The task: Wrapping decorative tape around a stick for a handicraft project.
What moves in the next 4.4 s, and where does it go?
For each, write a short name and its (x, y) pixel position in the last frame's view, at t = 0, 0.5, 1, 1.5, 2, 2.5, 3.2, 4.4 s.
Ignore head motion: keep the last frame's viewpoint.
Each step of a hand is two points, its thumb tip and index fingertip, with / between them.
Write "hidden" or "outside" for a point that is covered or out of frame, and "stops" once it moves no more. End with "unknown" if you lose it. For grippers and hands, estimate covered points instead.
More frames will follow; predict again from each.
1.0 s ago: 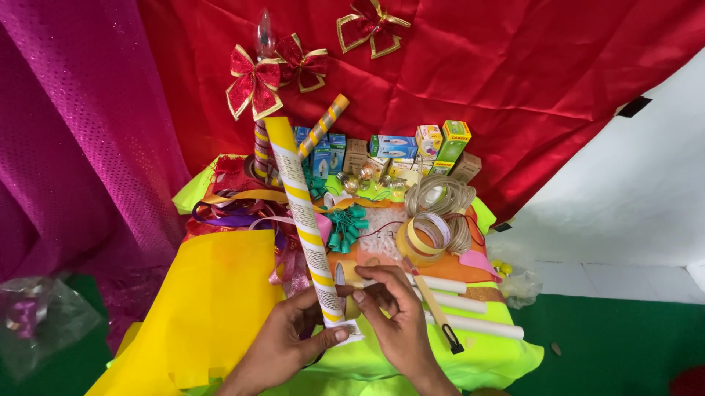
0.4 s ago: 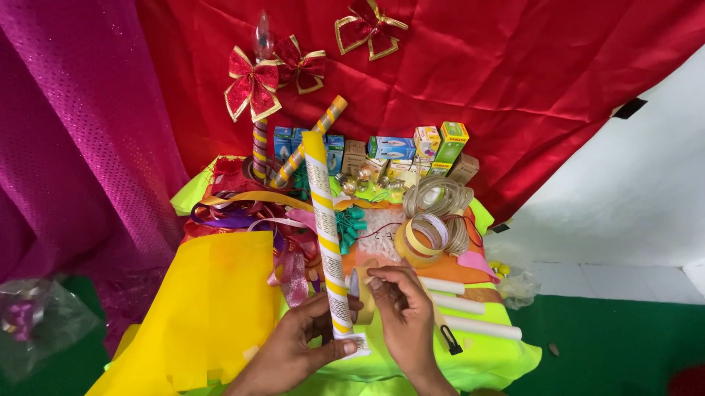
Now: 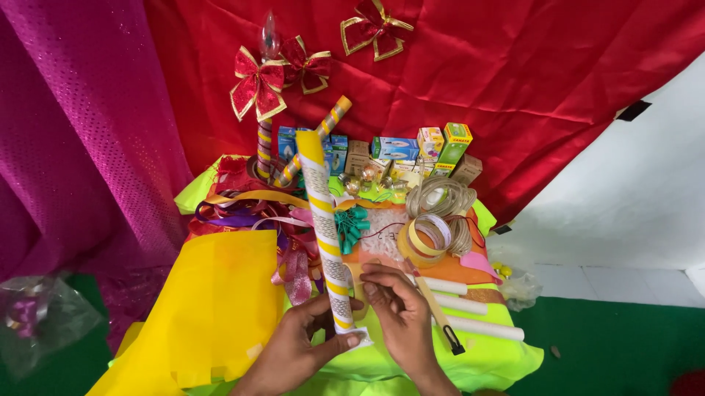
yellow and white striped stick: (326, 233) (320, 231) (304, 221) (287, 219) (289, 224) (275, 222) (281, 220) (297, 220)
beige tape roll: (354, 290) (350, 284) (349, 275) (349, 282) (348, 283) (344, 281) stops
beige utility knife with black end: (434, 307) (434, 307) (434, 307) (434, 307) (434, 307) (407, 280) (392, 296) (397, 291)
left hand: (362, 339)/(364, 310) (357, 328)/(355, 306) (351, 325)/(353, 296) (340, 322)/(339, 288) (339, 320)/(343, 286) (333, 314)/(334, 280) (341, 317)/(339, 280) (351, 323)/(350, 280)
right hand: (367, 289)/(362, 280) (367, 289)/(360, 281) (360, 293)/(349, 287) (361, 301)/(348, 281) (354, 319)/(347, 281) (404, 272)/(405, 268) (377, 298)/(379, 283) (386, 293)/(382, 276)

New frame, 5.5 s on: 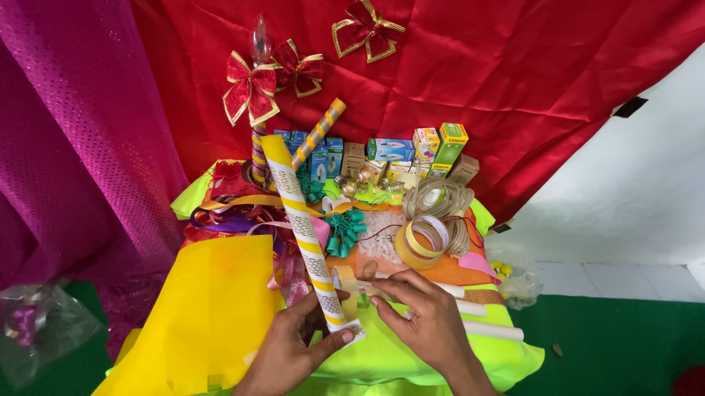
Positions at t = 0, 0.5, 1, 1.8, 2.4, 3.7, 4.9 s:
left hand: (355, 333)/(349, 304) (355, 331)/(347, 310) (353, 329)/(341, 315) (350, 324)/(342, 301) stops

